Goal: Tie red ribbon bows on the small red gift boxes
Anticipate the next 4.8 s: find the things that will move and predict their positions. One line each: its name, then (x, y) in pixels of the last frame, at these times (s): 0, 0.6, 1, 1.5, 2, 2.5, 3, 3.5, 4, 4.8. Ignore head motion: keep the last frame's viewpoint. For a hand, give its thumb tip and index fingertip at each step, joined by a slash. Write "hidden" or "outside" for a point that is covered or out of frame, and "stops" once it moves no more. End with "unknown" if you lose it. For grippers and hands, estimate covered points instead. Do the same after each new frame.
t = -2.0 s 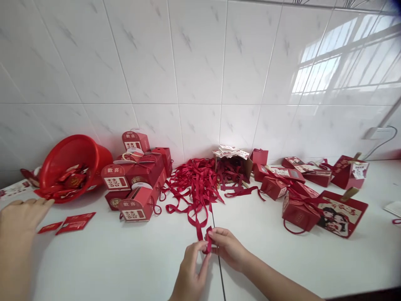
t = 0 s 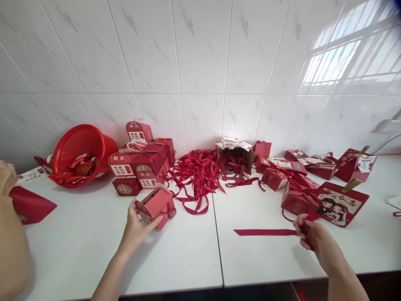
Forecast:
red gift box with rounded flaps and cord loop: (155, 207) (201, 236) (205, 237) stops
red satin ribbon: (276, 232) (278, 238) (277, 235) (275, 234) (273, 233) (273, 233) (270, 234) (267, 235) (265, 235) (246, 253)
left hand: (160, 214)/(137, 197) (193, 239)/(189, 210) (198, 216)/(188, 205) (197, 218)/(192, 206) (198, 220)/(193, 208) (197, 220)/(194, 208) (178, 210)/(177, 206) (202, 221)/(197, 209) (200, 220)/(197, 208) (197, 220)/(195, 209)
right hand: (302, 217)/(303, 224) (245, 228)/(244, 244) (238, 231)/(240, 243) (232, 231)/(232, 241) (229, 231)/(231, 240) (226, 229)/(228, 239) (218, 227)/(219, 227) (219, 226)/(219, 218) (222, 227)/(219, 223) (217, 228)/(207, 221)

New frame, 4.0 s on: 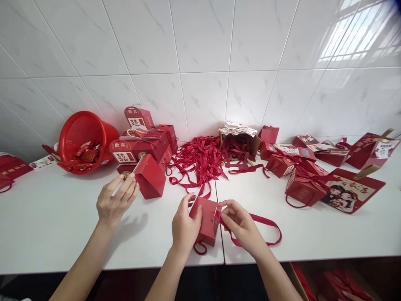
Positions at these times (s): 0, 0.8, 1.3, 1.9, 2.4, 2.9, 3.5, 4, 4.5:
red gift box with rounded flaps and cord loop: (206, 221) (206, 222) (206, 222) (208, 221) (210, 233) (210, 234) (212, 232) (213, 231) (214, 227)
red satin ribbon: (266, 222) (245, 237) (241, 237) (261, 224) (212, 236) (214, 238) (188, 215) (210, 220) (215, 222)
left hand: (201, 206)/(197, 195) (198, 206)/(196, 195) (202, 206)/(199, 196) (202, 207)/(198, 196) (201, 212)/(197, 200) (198, 218)/(191, 221) (173, 214)/(169, 221) (204, 210)/(202, 214) (206, 214)/(196, 222)
right hand: (222, 213)/(219, 209) (217, 213)/(208, 206) (217, 217)/(213, 219) (322, 227)/(315, 226) (200, 204)/(201, 209) (197, 213)/(199, 207) (206, 198)/(207, 199) (218, 193)/(218, 193) (239, 199)/(238, 202)

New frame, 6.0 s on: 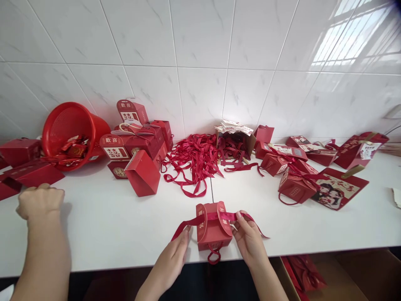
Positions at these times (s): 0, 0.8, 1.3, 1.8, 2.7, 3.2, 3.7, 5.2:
red satin ribbon: (213, 217) (211, 213) (236, 199) (231, 198) (217, 177) (215, 191) (205, 191) (209, 214)
left hand: (188, 233)/(195, 235) (167, 214)/(165, 218) (181, 188)/(177, 184) (185, 167)/(186, 168) (217, 181)/(204, 150) (213, 195)/(213, 168) (202, 182)/(210, 173) (202, 214)/(194, 217)
right hand: (237, 212)/(238, 214) (252, 210)/(252, 207) (251, 178)/(246, 173) (240, 176)/(234, 177) (221, 184)/(216, 185) (226, 188)/(218, 193) (228, 191)/(212, 192) (220, 213)/(221, 201)

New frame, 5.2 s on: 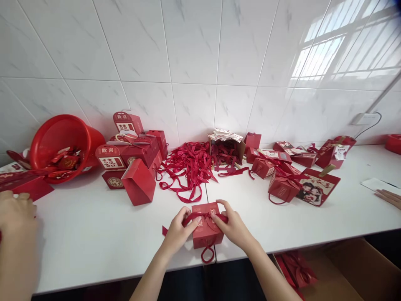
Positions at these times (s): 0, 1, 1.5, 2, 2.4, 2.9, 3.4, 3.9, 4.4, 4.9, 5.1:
red gift box with rounded flaps and cord loop: (207, 224) (220, 240) (220, 236) (222, 239) (219, 235) (213, 235) (214, 247) (217, 246) (288, 189) (292, 160) (296, 163)
red satin ribbon: (206, 216) (213, 224) (215, 219) (216, 223) (213, 223) (213, 224) (211, 232) (209, 232) (283, 186) (286, 161) (304, 164)
left hand: (198, 216)/(191, 220) (207, 222)/(214, 215) (206, 224)/(217, 220) (209, 227)/(220, 229) (203, 225)/(210, 226) (205, 226)/(204, 232) (197, 224)/(193, 234) (198, 227)/(193, 217) (199, 234)/(193, 211) stops
right hand: (215, 214)/(216, 203) (222, 221)/(221, 229) (218, 223)/(217, 227) (222, 232)/(225, 230) (225, 228)/(225, 228) (226, 221)/(228, 225) (232, 232)/(235, 235) (216, 275)/(208, 229) (277, 200)/(281, 189) (277, 168)/(288, 163) (260, 173)/(262, 170)

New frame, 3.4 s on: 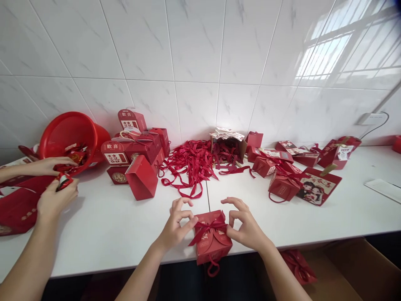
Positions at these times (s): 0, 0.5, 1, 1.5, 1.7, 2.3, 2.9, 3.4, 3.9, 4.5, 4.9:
red gift box with rounded flaps and cord loop: (212, 237) (213, 237) (280, 197) (286, 168) (301, 173) stops
red satin ribbon: (210, 227) (208, 226) (284, 185) (287, 161) (305, 163) stops
red satin ribbon: (236, 171) (236, 171) (236, 171) (236, 171) (236, 171) (236, 170) (217, 194) (216, 200) (212, 218) (203, 194) (203, 194)
small red gift box with bow: (263, 166) (263, 166) (263, 166) (263, 166) (264, 163) (278, 161) stops
left hand: (197, 218)/(192, 228) (197, 221)/(193, 212) (199, 229)/(194, 207) (199, 228)/(193, 206) (200, 228)/(193, 207) (198, 228)/(193, 206) (201, 238)/(212, 229) (199, 232)/(199, 239) (197, 233)/(200, 247) (152, 218)/(149, 218) unknown
right hand: (231, 228)/(233, 230) (214, 267)/(207, 224) (277, 198)/(281, 187) (278, 167)/(289, 162) (261, 172)/(262, 169) (250, 180)/(251, 175) (212, 244)/(201, 247) (202, 243)/(194, 227) (221, 202)/(219, 210) (237, 147)/(238, 146) (220, 134)/(221, 133)

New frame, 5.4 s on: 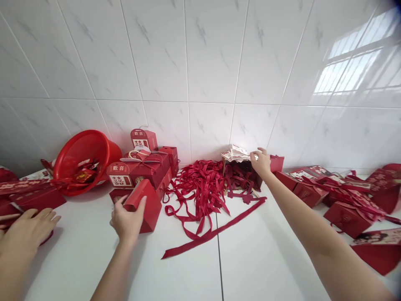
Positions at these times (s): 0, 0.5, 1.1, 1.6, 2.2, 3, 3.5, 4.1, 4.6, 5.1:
plain red wedge-shaped gift box: (144, 206) (192, 253) (203, 259) (205, 262) (208, 265) (222, 284) (223, 283) (218, 290) stops
white printed card tag: hidden hidden hidden hidden (290, 174) (255, 259) (254, 253) (218, 274) (219, 277) (221, 279)
left hand: (146, 197)/(126, 197) (186, 250)/(183, 243) (196, 248)/(195, 246) unknown
right hand: (252, 154)/(251, 154) (214, 237)/(208, 204) (216, 238)/(215, 231) (255, 159)/(253, 160) (287, 185)/(288, 184) (258, 260)/(251, 263) (254, 258)/(247, 262) (236, 282)/(230, 269) (227, 261)/(225, 259) (226, 262)/(226, 264)

